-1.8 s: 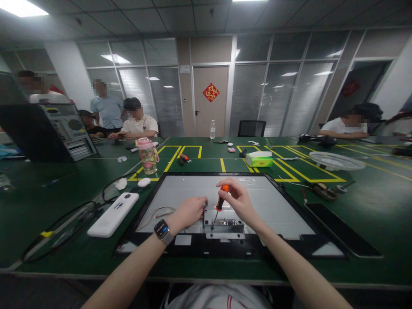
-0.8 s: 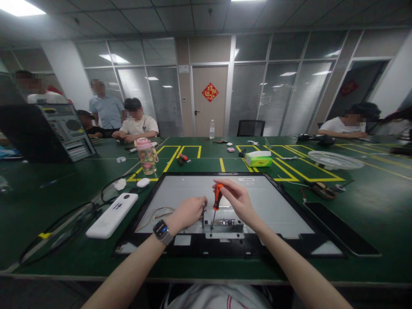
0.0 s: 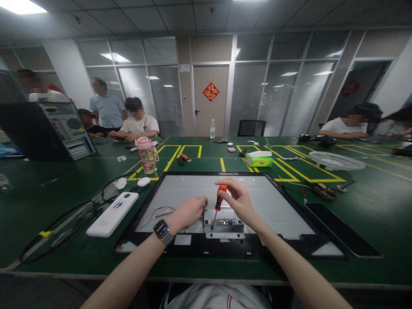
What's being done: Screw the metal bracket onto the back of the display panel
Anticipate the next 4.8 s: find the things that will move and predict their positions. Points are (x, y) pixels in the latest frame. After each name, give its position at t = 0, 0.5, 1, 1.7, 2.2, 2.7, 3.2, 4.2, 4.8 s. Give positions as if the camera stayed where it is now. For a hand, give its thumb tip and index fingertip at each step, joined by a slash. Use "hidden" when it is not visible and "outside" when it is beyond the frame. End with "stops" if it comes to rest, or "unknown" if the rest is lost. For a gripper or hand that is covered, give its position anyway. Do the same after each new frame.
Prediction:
right hand: (210, 196)/(204, 190) (211, 194)/(203, 189) (213, 194)/(207, 190) (213, 195)/(208, 197) (214, 194)/(206, 193) (212, 201)/(208, 198) (208, 200)/(205, 193) (213, 200)/(211, 199) (213, 203)/(212, 201)

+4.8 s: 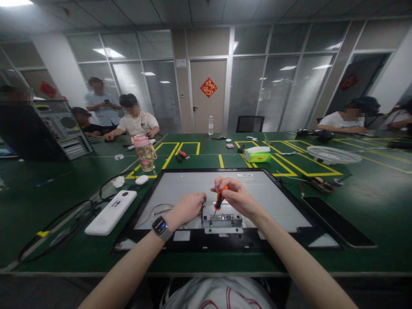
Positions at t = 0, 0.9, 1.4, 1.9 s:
right hand: (211, 199)/(210, 196) (212, 194)/(205, 191) stops

